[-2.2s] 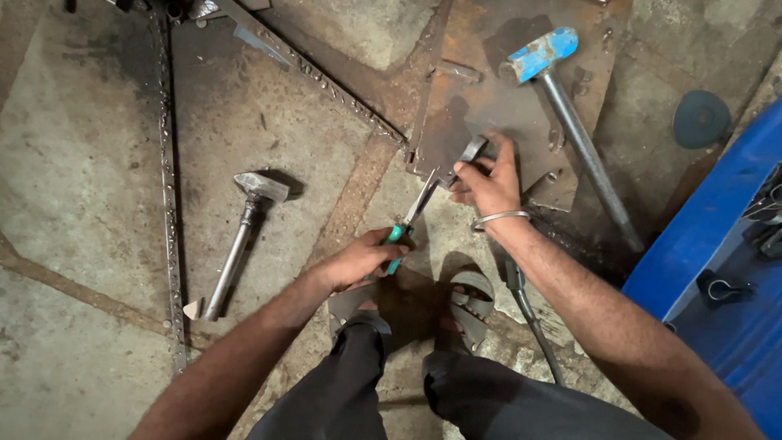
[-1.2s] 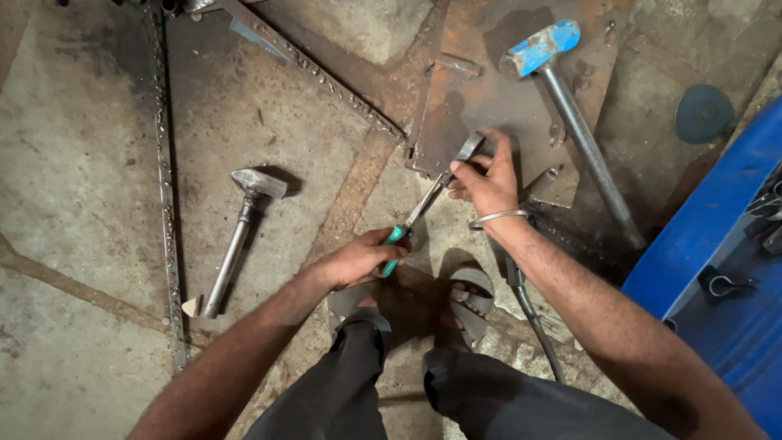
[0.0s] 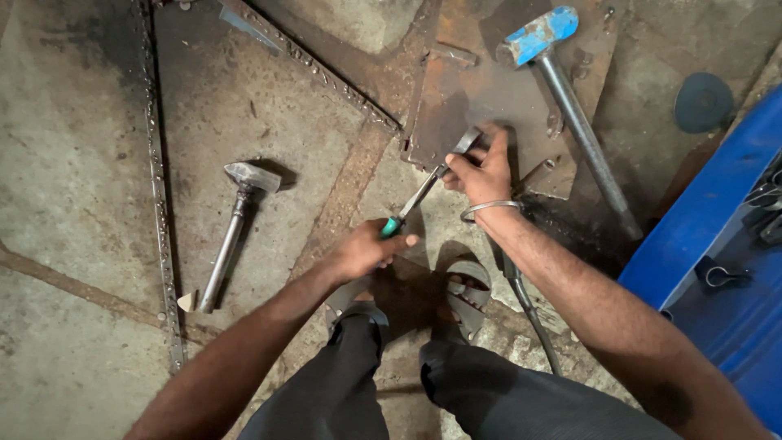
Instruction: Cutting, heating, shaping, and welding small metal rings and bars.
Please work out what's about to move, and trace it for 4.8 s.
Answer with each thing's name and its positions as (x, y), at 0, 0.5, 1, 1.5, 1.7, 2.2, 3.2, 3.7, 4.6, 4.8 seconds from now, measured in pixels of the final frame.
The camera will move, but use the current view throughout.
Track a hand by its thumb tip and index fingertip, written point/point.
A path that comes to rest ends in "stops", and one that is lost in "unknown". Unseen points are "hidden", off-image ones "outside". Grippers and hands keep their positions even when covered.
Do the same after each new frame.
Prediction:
metal ring clamp with tail: (462, 145) (465, 137) (451, 130) (422, 121) (421, 118) (427, 117) (430, 117) (435, 115) (440, 116) (435, 113)
blue-headed sledgehammer: (560, 88) (560, 88) (560, 88) (542, 82) (550, 106) (553, 174) (567, 153) (583, 162) (521, 104) (602, 180)
left hand: (411, 236)/(396, 246) (415, 233)/(411, 244) (409, 230)/(409, 246) (402, 226)/(410, 241) (404, 223)/(413, 240) (407, 221)/(414, 237) (414, 217)/(415, 236) stops
right hand: (452, 159)/(482, 123) (453, 154)/(490, 115) (563, 203)/(601, 185) (561, 157)/(586, 129) (541, 197)/(551, 200) (509, 210)/(521, 209) (516, 214)/(522, 213) (512, 215)/(520, 208) (504, 188)/(507, 212) (519, 222)/(517, 227)

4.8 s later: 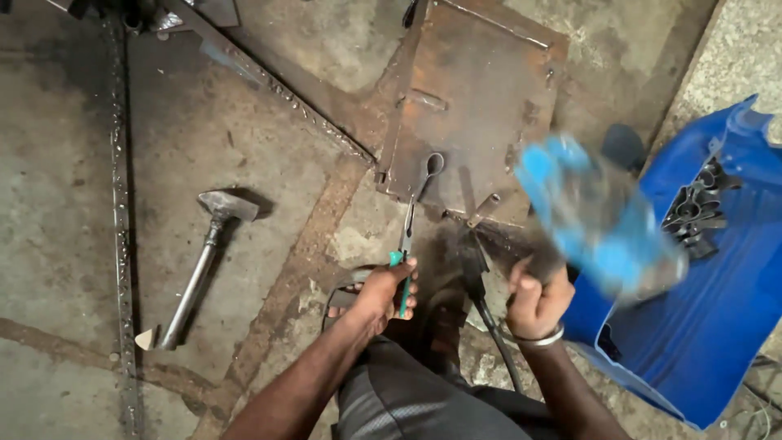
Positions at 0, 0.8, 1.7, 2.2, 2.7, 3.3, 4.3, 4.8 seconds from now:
green-handled long-nose pliers: (403, 251) (413, 262) (433, 270) (405, 250) (412, 241) (407, 225) (405, 220) (405, 230)
metal ring clamp with tail: (433, 167) (433, 163) (469, 162) (426, 163) (452, 165) (462, 165) (471, 166) (471, 166)
blue-headed sledgehammer: (584, 230) (547, 169) (549, 156) stops
left hand: (413, 260)/(413, 277) (420, 269)/(423, 289) (435, 285)/(437, 304) (406, 259)/(418, 277) (412, 272)/(398, 263) (404, 278)/(376, 223) (398, 257)/(377, 212) (407, 264)/(383, 212)
right hand: (523, 266)/(517, 269) (542, 225)/(554, 243) (455, 186)/(455, 186) (415, 247)/(410, 264) (414, 236)/(401, 246) (405, 225)/(391, 232) (410, 217)/(394, 223) (401, 233)/(393, 232)

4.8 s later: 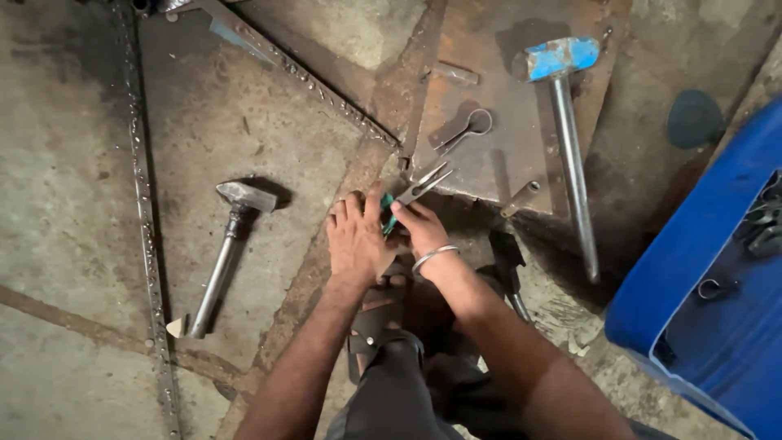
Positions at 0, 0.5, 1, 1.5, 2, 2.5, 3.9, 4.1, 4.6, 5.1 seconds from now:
green-handled long-nose pliers: (401, 202) (396, 193) (400, 187) (401, 185) (399, 181) (401, 180) (388, 161) (386, 159) (379, 166) (377, 160)
blue-headed sledgehammer: (566, 114) (566, 114) (566, 114) (566, 114) (566, 114) (566, 114) (566, 114) (566, 114) (577, 109) (592, 171)
left hand: (403, 239)/(374, 182) (401, 235)/(368, 178) (407, 226)/(374, 170) (383, 220)/(372, 172) (376, 208)/(368, 179) (374, 210)/(368, 176) (364, 181)/(360, 150) (366, 181)/(359, 149) (352, 171)/(349, 159) (351, 165)/(347, 152)
right hand: (396, 205)/(389, 203) (391, 200)/(386, 202) (398, 191)/(393, 195) (399, 189)/(392, 188) (398, 185)/(392, 183) (398, 183)/(394, 184) (388, 161)/(381, 159) (386, 160)/(379, 161) (576, 184)/(608, 167) (561, 256)/(571, 271)

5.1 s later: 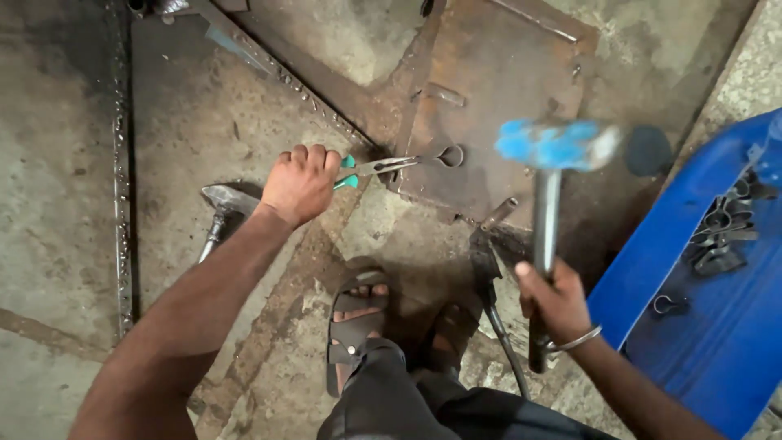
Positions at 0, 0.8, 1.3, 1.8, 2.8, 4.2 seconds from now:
green-handled long-nose pliers: (354, 171) (357, 171) (358, 178) (358, 172) (347, 183) (412, 243)
blue-headed sledgehammer: (549, 186) (540, 142) (487, 152) (483, 175) (560, 122) (553, 113)
left hand: (328, 174)/(326, 162) (330, 182)/(327, 166) (329, 180)/(325, 168) (335, 177)/(328, 164) (318, 198)/(317, 181) (412, 259)/(419, 271)
right hand: (524, 265)/(532, 279) (540, 227)/(533, 247) (500, 224)/(506, 239) (495, 241)/(505, 256) (558, 192)/(570, 208) (524, 210)/(544, 207)

